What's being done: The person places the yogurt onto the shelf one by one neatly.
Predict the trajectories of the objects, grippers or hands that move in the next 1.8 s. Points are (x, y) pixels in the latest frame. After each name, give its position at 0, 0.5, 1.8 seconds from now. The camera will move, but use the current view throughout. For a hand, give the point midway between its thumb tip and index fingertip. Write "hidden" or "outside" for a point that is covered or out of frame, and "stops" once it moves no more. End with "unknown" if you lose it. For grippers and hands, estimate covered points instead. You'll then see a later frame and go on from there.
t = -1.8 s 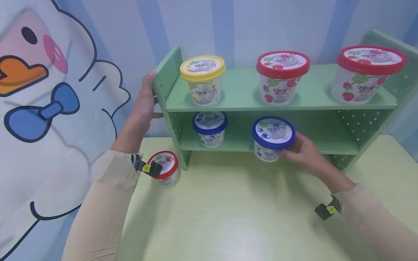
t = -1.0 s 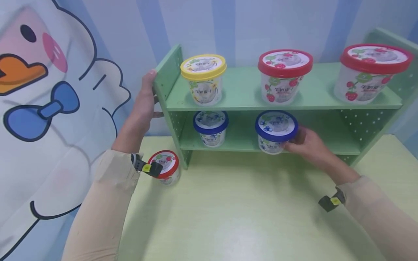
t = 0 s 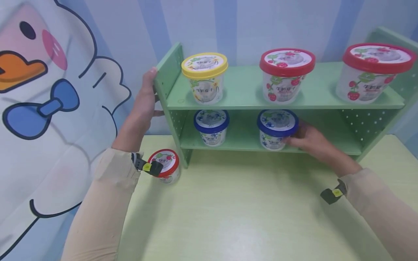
right hand: (278, 130) (278, 129) (304, 128)

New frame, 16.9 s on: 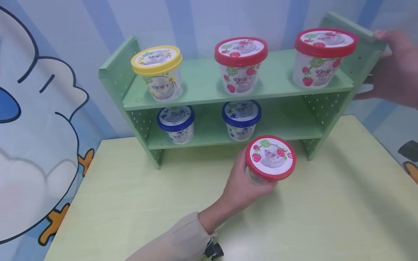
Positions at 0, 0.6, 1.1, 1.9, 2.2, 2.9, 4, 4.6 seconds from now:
strawberry yogurt cup with red lid: hidden (281, 154) (287, 147) (296, 134) (299, 130) (299, 119) (304, 114) (303, 113)

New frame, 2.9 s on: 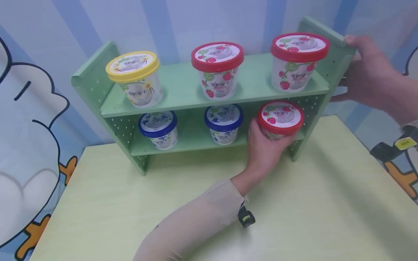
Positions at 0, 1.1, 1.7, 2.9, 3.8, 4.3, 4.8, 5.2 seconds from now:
left hand: (272, 123) (277, 118) (277, 116) (273, 117) (272, 129) (273, 136) (264, 143) (254, 151)

